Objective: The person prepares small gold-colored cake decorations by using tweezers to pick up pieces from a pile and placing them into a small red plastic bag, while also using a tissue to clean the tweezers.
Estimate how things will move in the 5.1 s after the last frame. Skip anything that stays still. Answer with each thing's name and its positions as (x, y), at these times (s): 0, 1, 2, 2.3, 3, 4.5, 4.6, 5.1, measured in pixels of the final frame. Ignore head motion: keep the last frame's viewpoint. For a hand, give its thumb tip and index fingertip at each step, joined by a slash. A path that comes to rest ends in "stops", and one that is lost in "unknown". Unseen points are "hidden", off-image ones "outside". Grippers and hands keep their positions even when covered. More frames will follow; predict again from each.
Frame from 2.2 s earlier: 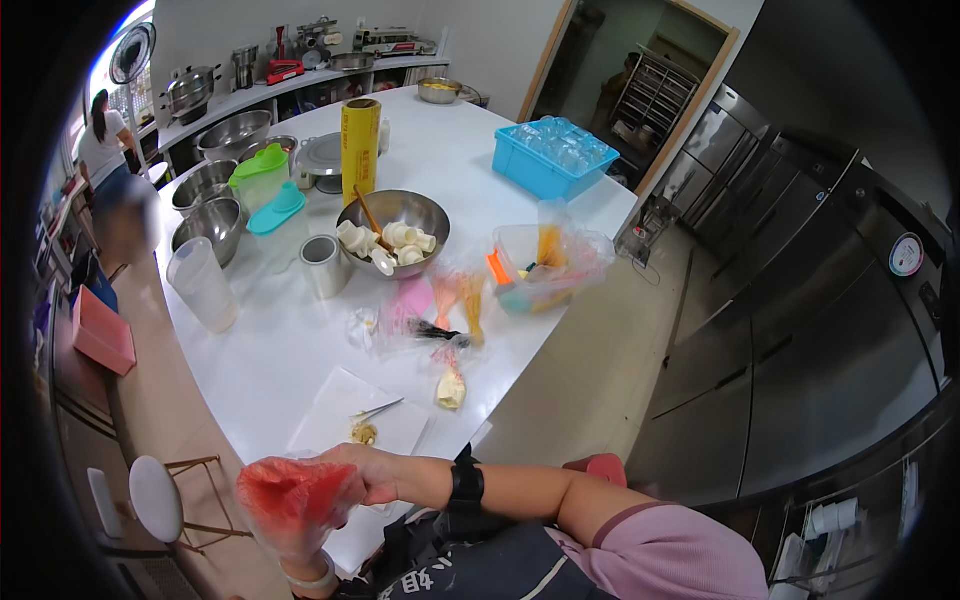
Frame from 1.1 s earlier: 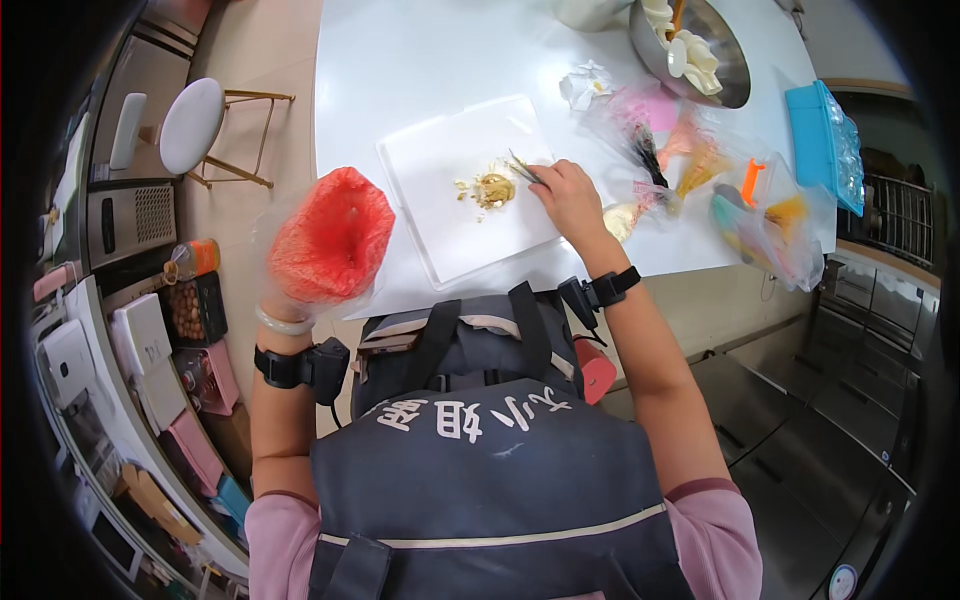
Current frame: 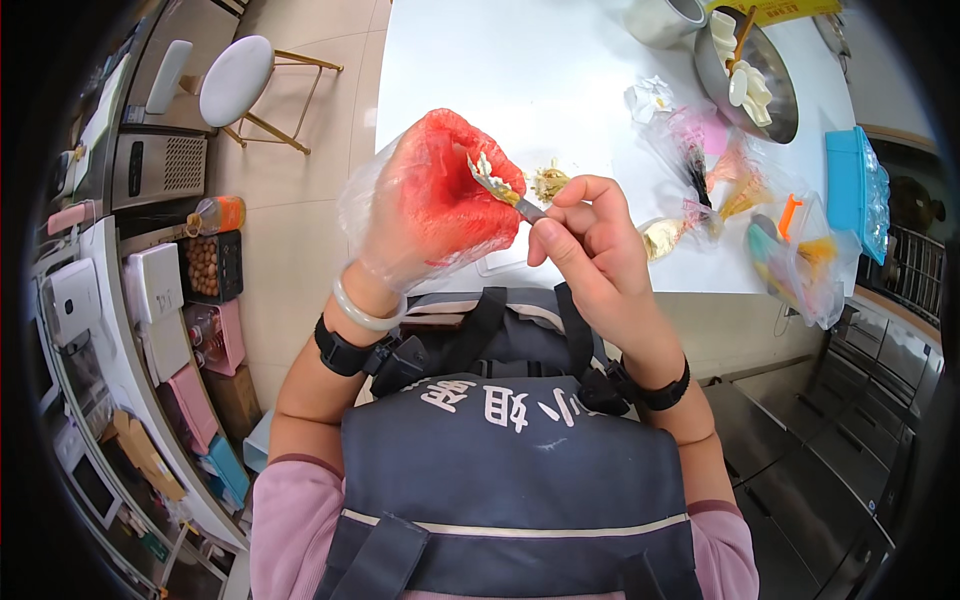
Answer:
red plastic piping bag: (442, 192) (418, 182) (389, 175) (397, 177) (399, 193) stops
curved metal tweezers: (522, 206) (555, 209) (595, 226) (583, 222) (573, 219) (573, 200) stops
left hand: (523, 228)/(492, 158) (462, 193)/(439, 138) (373, 164)/(386, 132) (376, 171)/(389, 139) (382, 186)/(393, 154) (385, 200)/(396, 167) (386, 201)/(397, 168) (392, 205)/(402, 171)
right hand: (543, 228)/(556, 202) (556, 226)/(591, 191) (596, 235)/(601, 224) (589, 231)/(593, 223) (584, 232)/(587, 223) (590, 213)/(586, 203) stops

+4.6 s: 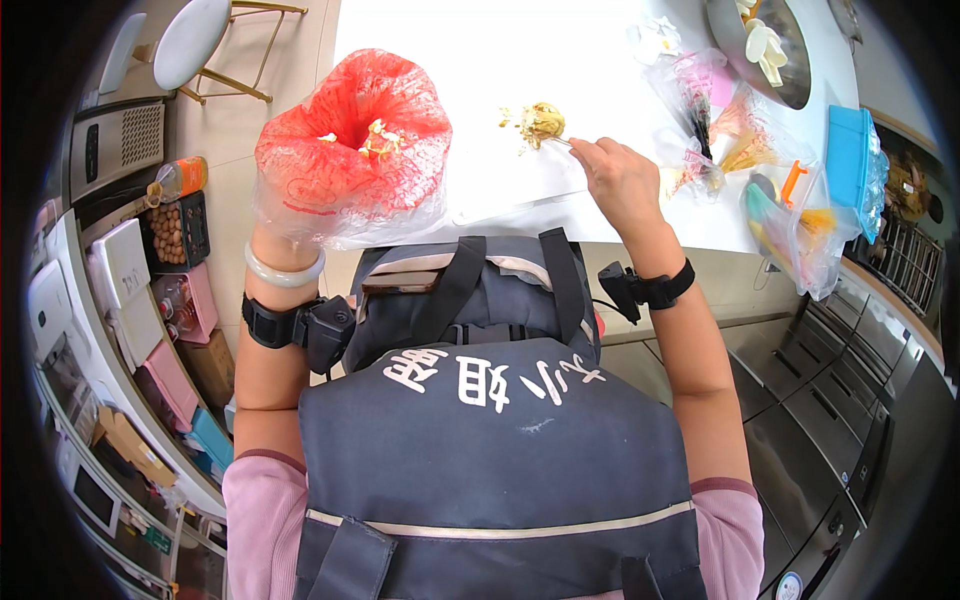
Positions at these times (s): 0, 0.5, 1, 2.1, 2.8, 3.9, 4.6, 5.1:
red plastic piping bag: (354, 144) (356, 146) (350, 147) (352, 151) (459, 127) (428, 135) (414, 154) (389, 145)
curved metal tweezers: (562, 141) (565, 141) (566, 141) (569, 139) (468, 160) (490, 186) (501, 166) (467, 157)
left hand: (338, 149)/(352, 108) (345, 153)/(357, 110) (348, 153)/(364, 110) (374, 160)/(392, 112) (426, 119)/(426, 76) (366, 107)/(380, 71) (338, 99)/(374, 54) (332, 100)/(357, 61)
right hand: (581, 157)/(578, 147) (578, 157)/(576, 143) (574, 157)/(576, 143) (575, 152)/(577, 146) (519, 185)/(503, 207) (500, 212)/(492, 202) (498, 203)/(515, 173) (465, 191)/(496, 171)

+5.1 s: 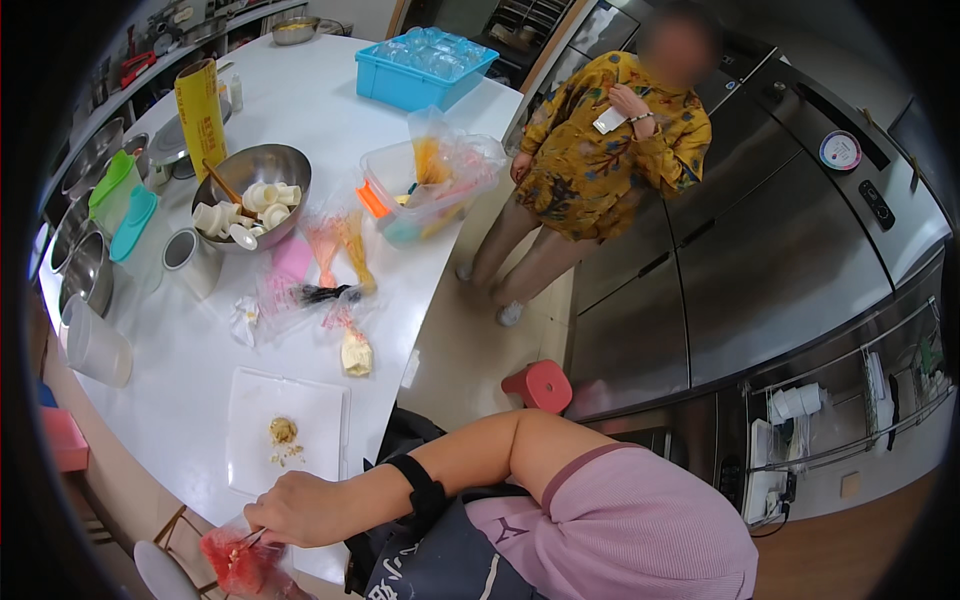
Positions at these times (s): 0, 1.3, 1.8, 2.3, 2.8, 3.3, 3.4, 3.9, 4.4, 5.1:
red plastic piping bag: (240, 561) (239, 579) (245, 566) (193, 487) (182, 461) (193, 460) stops
curved metal tweezers: (255, 534) (303, 422) (273, 490) (276, 374) (217, 340) (207, 359) (202, 371) (236, 434) (237, 461) (265, 507)
crumpled white tissue: (246, 319) (246, 319) (246, 319) (246, 319) (232, 317) (218, 353) (207, 358) (218, 455) (218, 469) (243, 569)
left hand: (233, 556)/(219, 530) (242, 584)/(228, 554) (269, 548)/(240, 537) (207, 489)/(211, 493) (174, 450)/(167, 440) (190, 483)/(178, 476) (181, 502)/(168, 491) (212, 458)/(220, 444) (228, 479)/(229, 462) (252, 557)/(246, 545)
right hand: (271, 541)/(266, 523) (308, 431)/(305, 422) (269, 479)/(268, 502) (288, 377)/(287, 393) (225, 346)/(231, 348) (220, 374)/(219, 373) (219, 384)/(218, 388) (248, 432)/(236, 442) (243, 457)/(257, 481) (265, 493)/(287, 501)

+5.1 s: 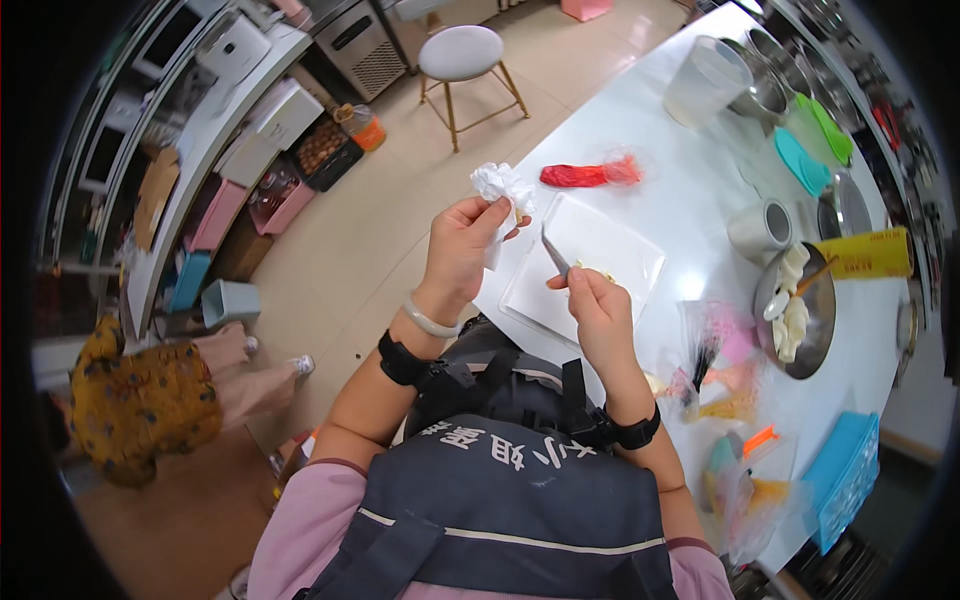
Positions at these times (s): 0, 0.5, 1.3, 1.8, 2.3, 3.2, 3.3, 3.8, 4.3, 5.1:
curved metal tweezers: (557, 256) (552, 253) (513, 270) (492, 280) (529, 249) (548, 258) (537, 264) (528, 299) (513, 330) (632, 325)
crumpled white tissue: (502, 195) (519, 245) (459, 280) (387, 250) (471, 257) (504, 331) (497, 332) (488, 313) (479, 315) (521, 296)
left hand: (508, 208)/(520, 207) (536, 264)/(526, 248) (484, 267)/(479, 271) (419, 241)/(414, 246) (502, 263)/(504, 252) (518, 306)/(510, 289) (518, 305)/(508, 281) (489, 280)/(496, 262) (485, 294)/(489, 259) (518, 284)/(524, 279)
right hand: (574, 270)/(553, 283) (556, 270)/(553, 225) (506, 283)/(504, 237) (512, 296)/(514, 258) (512, 266)/(507, 264) (535, 286)/(524, 273) (531, 292)/(519, 277) (530, 289)/(516, 264) (520, 318)/(513, 341) (635, 339)/(636, 331)

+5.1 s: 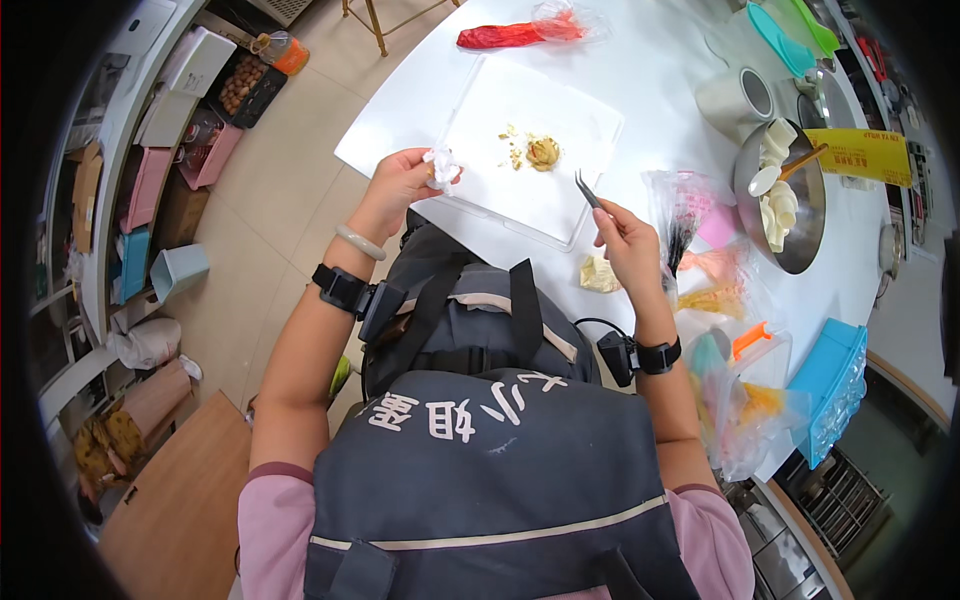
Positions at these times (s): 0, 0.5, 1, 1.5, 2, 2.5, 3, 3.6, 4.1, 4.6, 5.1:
curved metal tweezers: (591, 198) (585, 177) (588, 164) (610, 142) (618, 141) (606, 158) (603, 158) (598, 161) (603, 168) (598, 164) (590, 162)
crumpled white tissue: (442, 168) (453, 175) (452, 177) (446, 184) (442, 185) (441, 188) hidden hidden (442, 188) (446, 185) (454, 183)
right hand: (596, 215)/(596, 206) (589, 186)/(590, 180) (595, 175)/(597, 164) (617, 149)/(621, 138) (641, 140)/(625, 131) (598, 158)/(599, 153) (594, 160)/(594, 153) (587, 165)/(587, 157) (593, 172)/(593, 162) (591, 170)/(592, 157) (584, 165)/(583, 154)

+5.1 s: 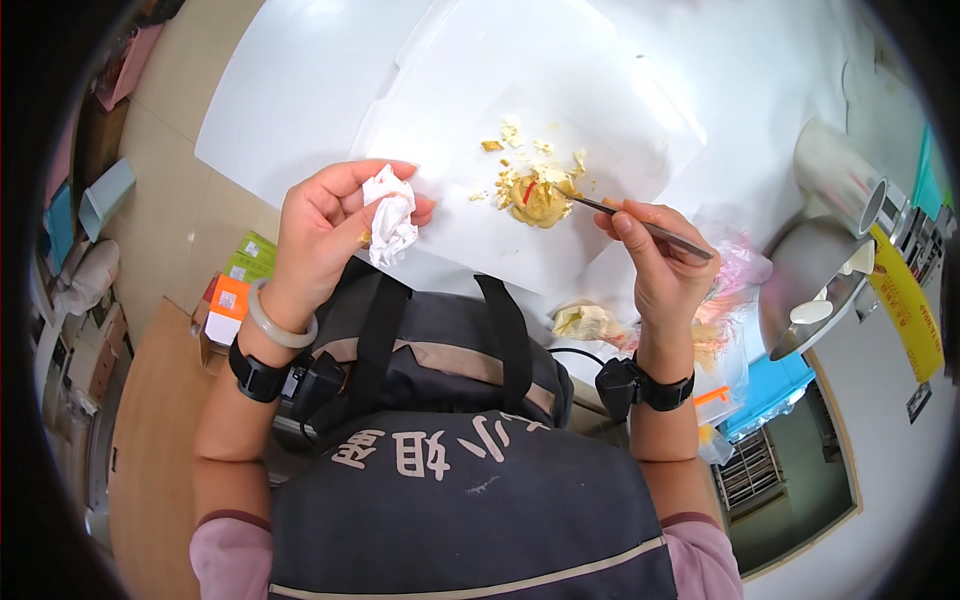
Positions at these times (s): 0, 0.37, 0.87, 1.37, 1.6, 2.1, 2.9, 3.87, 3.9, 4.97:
curved metal tweezers: (630, 222) (626, 231) (593, 260) (594, 259) (595, 253) (598, 240) (623, 208) (613, 220) (616, 217) (636, 270)
gold-colored cake decoration lump: (538, 198) (533, 197) (508, 196) (513, 196) (518, 197) (521, 200) (534, 201) stops
right hand: (617, 221)/(624, 201) (605, 227)/(616, 204) (568, 231)/(572, 215) (569, 228)/(563, 214) (571, 225)/(564, 212) (574, 220)/(571, 206) (598, 196)/(601, 180) (590, 211)/(585, 194) (592, 210)/(588, 192) (609, 253)/(614, 235)

